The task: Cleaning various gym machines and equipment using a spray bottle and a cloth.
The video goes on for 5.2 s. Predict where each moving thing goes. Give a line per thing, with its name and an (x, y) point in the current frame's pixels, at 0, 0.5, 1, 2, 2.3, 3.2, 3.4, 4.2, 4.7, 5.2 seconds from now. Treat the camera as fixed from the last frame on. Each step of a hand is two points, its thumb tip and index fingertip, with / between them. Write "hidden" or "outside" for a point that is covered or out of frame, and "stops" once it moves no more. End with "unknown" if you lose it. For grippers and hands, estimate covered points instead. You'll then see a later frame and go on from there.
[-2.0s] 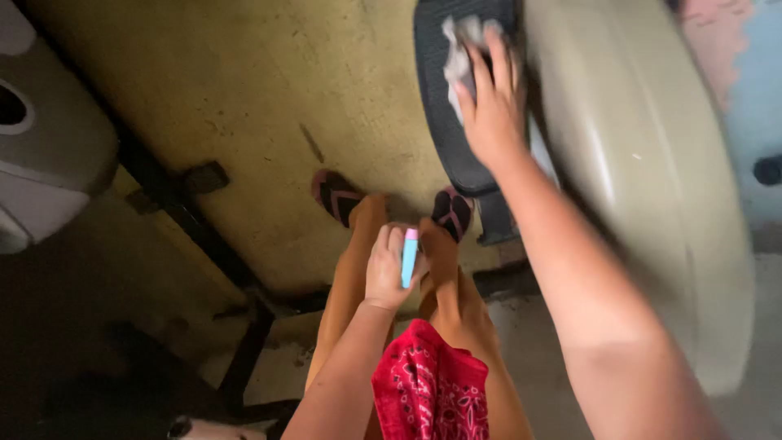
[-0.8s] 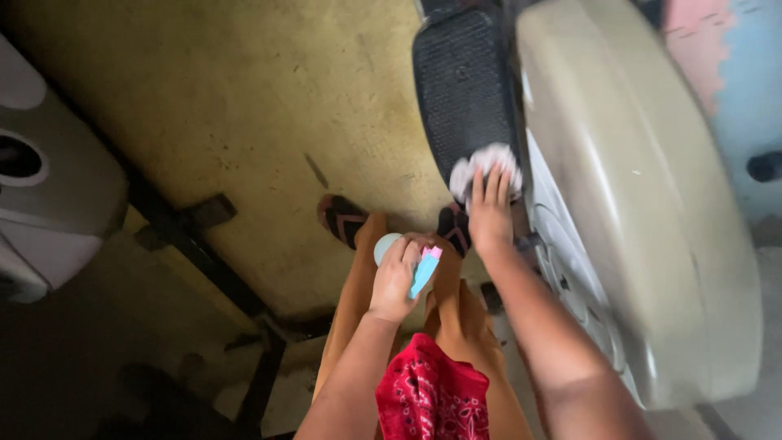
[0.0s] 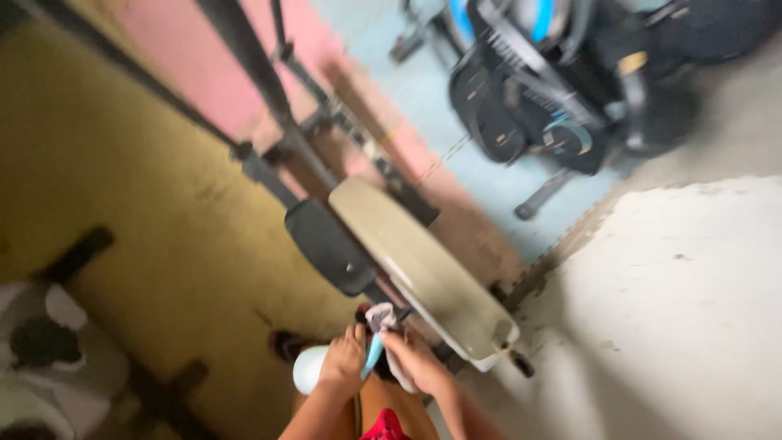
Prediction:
white spray bottle with blue and pink nozzle: (336, 363) (349, 368) outside outside outside (394, 372) (387, 357) (378, 344) (317, 355) (338, 334)
white and gray cleaning cloth: (386, 330) (394, 343) outside outside outside (462, 387) (452, 365) (450, 359) (394, 336) (413, 295)
left hand: (364, 367)/(359, 328) (375, 349)/(377, 328) outside/(355, 421) outside outside (414, 384)/(440, 351) (405, 375)/(432, 335) (393, 359)/(421, 330) (342, 358)/(372, 315) (364, 336)/(386, 307)
right hand: (387, 335)/(381, 336) (396, 356)/(416, 336) outside/(413, 437) outside outside (476, 403)/(477, 354) (467, 383)/(465, 339) (457, 381)/(457, 329) (406, 351)/(402, 302) (417, 288)/(409, 271)

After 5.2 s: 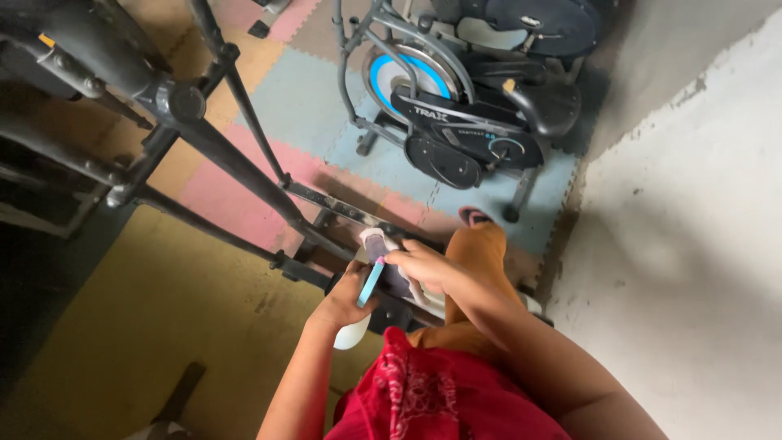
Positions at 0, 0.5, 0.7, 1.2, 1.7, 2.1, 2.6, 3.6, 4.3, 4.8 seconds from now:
white spray bottle with blue and pink nozzle: (359, 306) (420, 198) (465, 148) (517, 77) (554, 38) (550, 57) (521, 68) (534, 71) (551, 62) (541, 77)
white and gray cleaning cloth: (391, 263) (443, 156) (491, 114) (542, 49) (576, 31) (583, 48) (552, 38) (584, 52) (592, 71) (566, 81)
left hand: (375, 301)/(382, 279) (428, 194)/(429, 181) (475, 148)/(474, 142) (528, 80)/(523, 65) (564, 37)/(562, 28) (560, 55)/(561, 46) (530, 66)/(530, 61) (543, 73)/(547, 60) (559, 64)/(555, 51) (546, 81)/(545, 67)
right hand: (389, 255)/(386, 252) (439, 146)/(441, 159) (493, 98)/(485, 106) (548, 39)/(535, 53) (583, 14)/(568, 22) (596, 33)/(577, 41) (564, 25)/(552, 33) (599, 36)/(579, 47) (582, 81)/(587, 65) (542, 92)/(551, 72)

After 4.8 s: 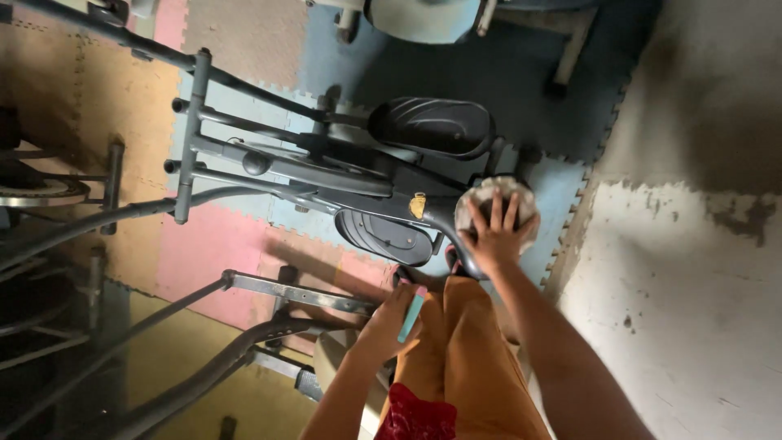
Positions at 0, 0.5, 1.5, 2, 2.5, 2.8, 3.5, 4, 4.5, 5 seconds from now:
white spray bottle with blue and pink nozzle: (408, 320) (404, 308) (389, 315) (408, 311) (410, 320) (409, 316) (393, 323) (384, 321) (383, 320) (384, 329)
white and gray cleaning cloth: (496, 213) (481, 195) (424, 197) (487, 244) (465, 203) (491, 244) (441, 214) (418, 203) (497, 189) (420, 203)
left hand: (419, 320)/(419, 288) (418, 307)/(417, 274) (402, 315)/(400, 281) (423, 312)/(419, 282) (425, 321)/(421, 291) (424, 315)/(420, 286) (405, 321)/(399, 295) (402, 319)/(394, 288) (399, 320)/(394, 291) (398, 330)/(388, 297)
right hand: (459, 234)/(471, 198) (446, 189)/(458, 172) (415, 210)/(418, 183) (474, 275)/(461, 247) (440, 213)/(449, 183) (479, 279)/(464, 255) (431, 245)/(421, 223) (415, 223)/(401, 213) (491, 214)/(484, 188) (432, 195)/(429, 202)

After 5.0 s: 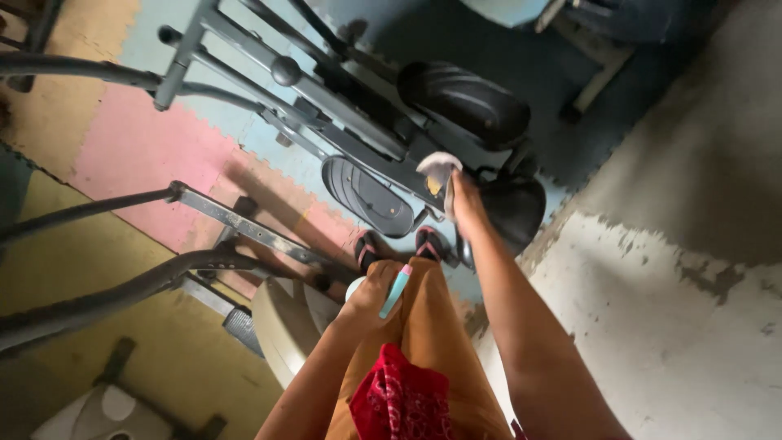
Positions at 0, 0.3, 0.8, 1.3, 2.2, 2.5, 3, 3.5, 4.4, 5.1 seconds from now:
white spray bottle with blue and pink nozzle: (386, 293) (394, 295) (407, 288) (366, 280) (264, 160) (257, 129) (286, 113) (313, 92) (316, 82) (311, 84)
white and gray cleaning cloth: (440, 177) (411, 258) (421, 258) (395, 260) (414, 146) (340, 104) (381, 158) (394, 133) (369, 98) (387, 114)
left hand: (401, 298)/(400, 263) (408, 296)/(414, 276) (421, 298)/(422, 262) (384, 293)/(379, 249) (277, 160)/(280, 128) (269, 130)/(282, 102) (298, 113)/(302, 91) (320, 95)/(318, 63) (324, 79)/(316, 53) (319, 82)/(311, 56)
right hand: (458, 173)/(447, 179) (423, 272)/(422, 249) (454, 248)/(426, 241) (424, 242)/(390, 231) (417, 140)/(409, 132) (320, 122)/(326, 96) (395, 155)/(405, 146) (395, 141)/(405, 119) (384, 117)/(363, 94) (407, 130)/(385, 109)

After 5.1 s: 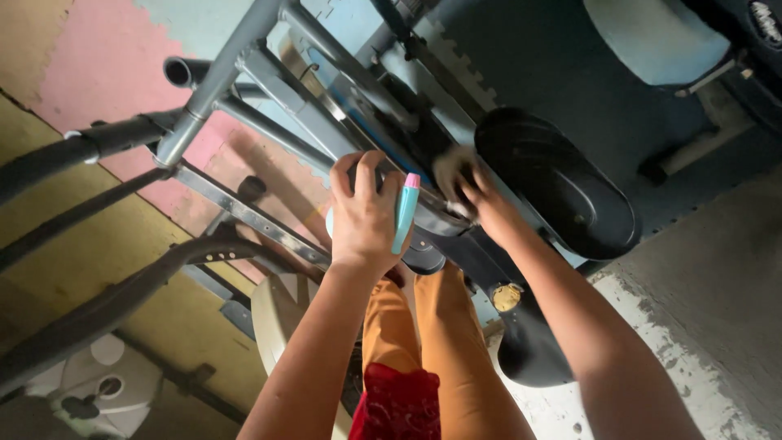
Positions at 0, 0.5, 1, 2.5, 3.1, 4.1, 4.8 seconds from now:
white spray bottle with blue and pink nozzle: (393, 216) (385, 227) (389, 215) (403, 208) (412, 212) (403, 209) (375, 321)
white and gray cleaning cloth: (457, 178) (456, 181) (463, 252) (593, 211) (522, 145) (513, 134) (312, 176)
left hand: (404, 212)/(402, 176) (394, 226)/(389, 188) (396, 224)/(397, 184) (411, 208)/(409, 172) (414, 202)/(413, 170) (410, 206)/(408, 172) (383, 313)/(374, 285)
right hand: (476, 204)/(457, 174) (461, 206)/(453, 178) (446, 265)/(462, 249) (590, 233)/(584, 210) (517, 164)/(501, 148) (509, 152)/(498, 135) (367, 203)/(334, 174)

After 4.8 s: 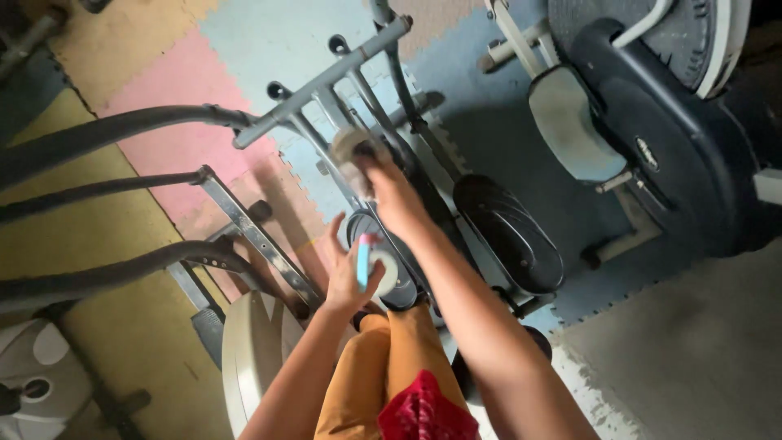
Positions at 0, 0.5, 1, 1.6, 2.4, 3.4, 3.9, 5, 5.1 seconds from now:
white spray bottle with blue and pink nozzle: (371, 268) (345, 306) (325, 338) (194, 386) (69, 311) (172, 324) (330, 437) outside outside
white and gray cleaning cloth: (354, 159) (341, 269) (323, 321) (215, 316) (16, 137) (174, 246) (382, 433) outside outside
left hand: (378, 266)/(377, 238) (357, 308)/(352, 278) (348, 327)/(343, 301) (212, 370)/(180, 336) (89, 311)/(67, 277) (192, 327)/(185, 286) outside/(371, 414) outside outside
right hand: (383, 186)/(369, 160) (370, 276)/(353, 254) (354, 330)/(331, 308) (236, 324)/(209, 295) (25, 177)/(32, 162) (189, 287)/(190, 245) outside/(380, 428) outside outside

